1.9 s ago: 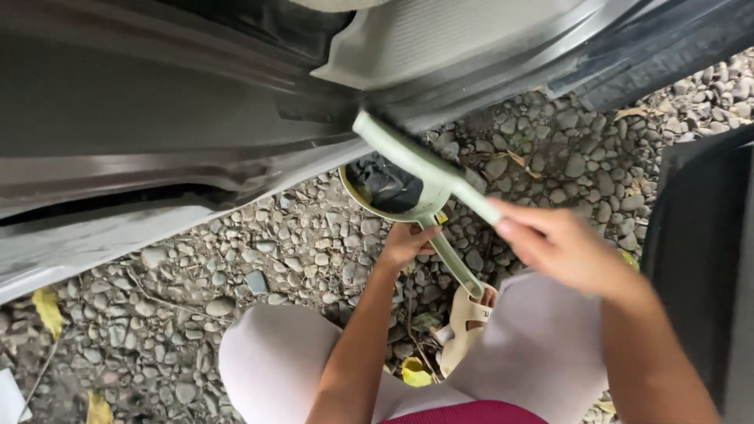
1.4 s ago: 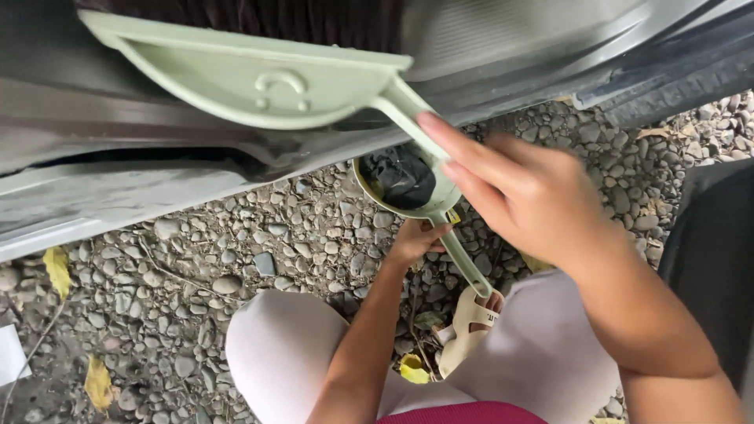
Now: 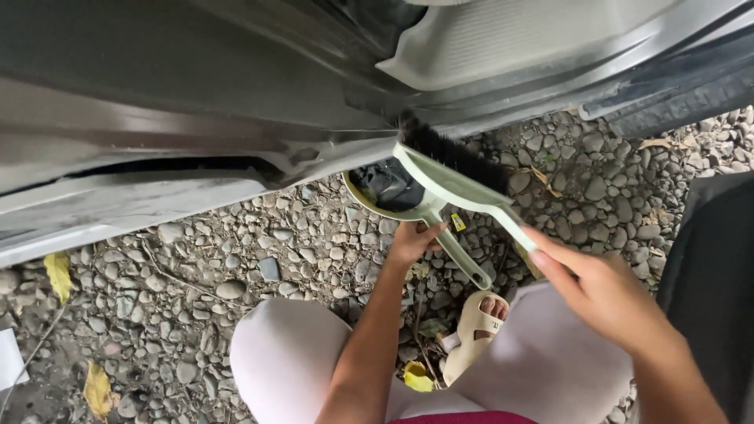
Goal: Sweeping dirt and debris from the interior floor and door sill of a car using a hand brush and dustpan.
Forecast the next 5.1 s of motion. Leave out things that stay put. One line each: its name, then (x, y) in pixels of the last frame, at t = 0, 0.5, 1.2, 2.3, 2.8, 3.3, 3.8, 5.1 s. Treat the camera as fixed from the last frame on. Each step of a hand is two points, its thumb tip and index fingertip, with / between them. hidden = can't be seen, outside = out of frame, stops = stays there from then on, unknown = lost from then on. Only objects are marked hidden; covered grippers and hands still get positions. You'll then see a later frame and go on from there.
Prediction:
pale green hand brush: (454, 179) (445, 176) (432, 199) (368, 214) (353, 211) (359, 216) (454, 195) (577, 87)
pale green dustpan: (395, 192) (393, 189) (390, 194) (405, 203) (399, 208) (396, 213) (379, 198) (453, 186)
left hand: (444, 223)/(438, 216) (446, 219)/(439, 213) (451, 220)/(439, 203) (433, 226)/(415, 214) (424, 225)/(407, 214) (420, 225)/(402, 213) (432, 227)/(425, 219) (487, 237)/(481, 227)
right hand: (541, 261)/(523, 224) (530, 265)/(513, 230) (505, 237)/(487, 225) (450, 233)/(434, 225) (453, 234)/(434, 222) (450, 236)/(432, 223) (552, 254)/(527, 228) (623, 187)/(607, 161)

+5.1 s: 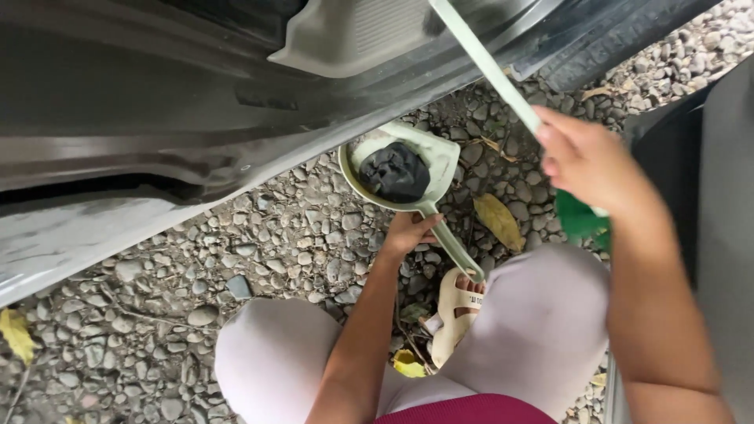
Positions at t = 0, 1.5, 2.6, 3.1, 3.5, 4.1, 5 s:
pale green hand brush: (477, 53) (465, 56) (484, 84) (527, 79) (543, 79) (524, 37) (514, 14)
pale green dustpan: (401, 173) (402, 174) (425, 182) (435, 184) (462, 166) (403, 138) (416, 115)
left hand: (441, 217)/(436, 209) (446, 219)/(428, 206) (473, 228)/(466, 219) (491, 229)/(481, 225) (510, 223)/(503, 218) (482, 179)/(474, 173) (499, 139)/(493, 134)
right hand: (538, 143)/(523, 121) (515, 140)/(509, 116) (550, 166)/(538, 136) (594, 173)/(583, 143) (606, 174)/(594, 146) (596, 148)/(586, 105) (576, 110)/(568, 74)

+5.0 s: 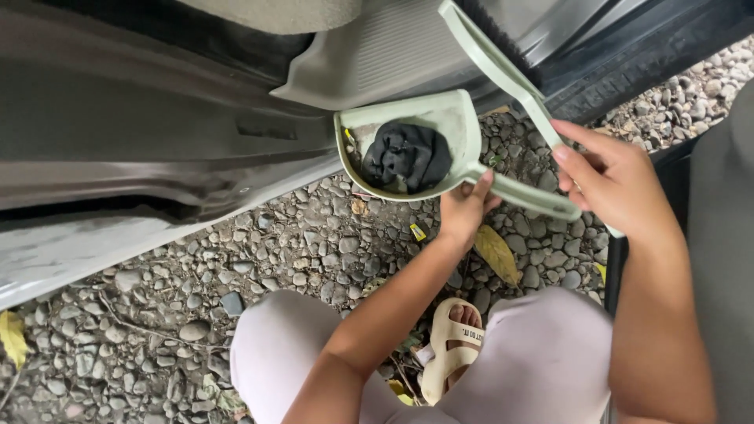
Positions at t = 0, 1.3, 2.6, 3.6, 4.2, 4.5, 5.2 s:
pale green hand brush: (501, 65) (414, 177) (407, 81) (523, 26) (446, 75) (398, 107) (421, 88)
pale green dustpan: (412, 148) (408, 137) (399, 152) (399, 149) (399, 149) (397, 157) (396, 157)
right hand: (558, 156)/(552, 121) (540, 229)/(501, 205) (474, 121)/(457, 118) (530, 87)/(528, 43) (510, 147)/(489, 98) (486, 156)/(458, 114) (569, 186)/(532, 115)

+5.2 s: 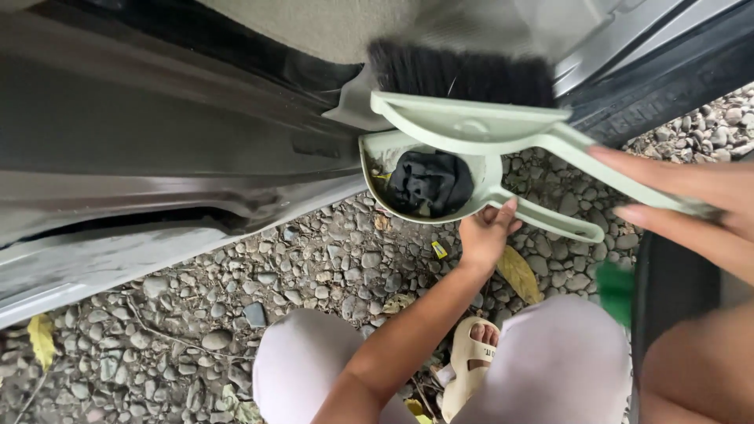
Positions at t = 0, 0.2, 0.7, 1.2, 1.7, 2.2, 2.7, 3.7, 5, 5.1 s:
pale green hand brush: (477, 115) (436, 87) (347, 127) (347, 123) (377, 138) (397, 133) (408, 142) (506, 87) (447, 177) (437, 183)
pale green dustpan: (431, 177) (434, 170) (430, 175) (441, 164) (441, 168) (441, 167) (432, 171) (431, 176) (426, 235) (420, 233)
left hand: (514, 201)/(511, 198) (516, 201)/(512, 194) (513, 200)/(509, 191) (490, 206)/(489, 198) (459, 236)/(460, 228) (498, 221)/(501, 214) (510, 214)/(513, 206) (514, 214)/(514, 208) (495, 267)/(487, 264) (490, 262)/(484, 257)
right hand: (626, 213)/(588, 144) (566, 201)/(538, 131) (522, 214)/(481, 155) (504, 254)/(473, 190) (482, 249)/(461, 195) (490, 233)/(472, 181) (508, 241)/(488, 190) (585, 201)/(575, 151) (529, 237)/(506, 207) (518, 236)/(496, 208)

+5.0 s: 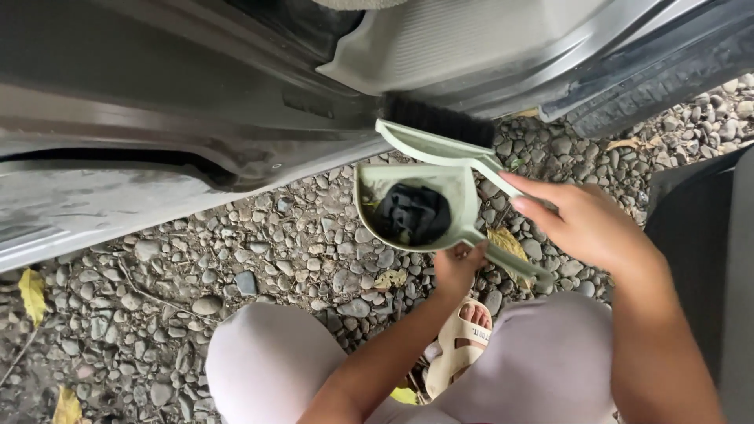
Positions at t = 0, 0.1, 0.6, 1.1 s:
pale green hand brush: (441, 141) (430, 147) (478, 112) (462, 131)
pale green dustpan: (418, 207) (413, 205) (406, 199) (403, 198)
left hand: (485, 243)/(478, 240) (482, 237)/(475, 233) (471, 232)/(460, 220) (468, 230)/(462, 221)
right hand: (519, 205)/(499, 175) (509, 204)/(488, 176) (544, 190)/(533, 162) (539, 207)/(520, 172)

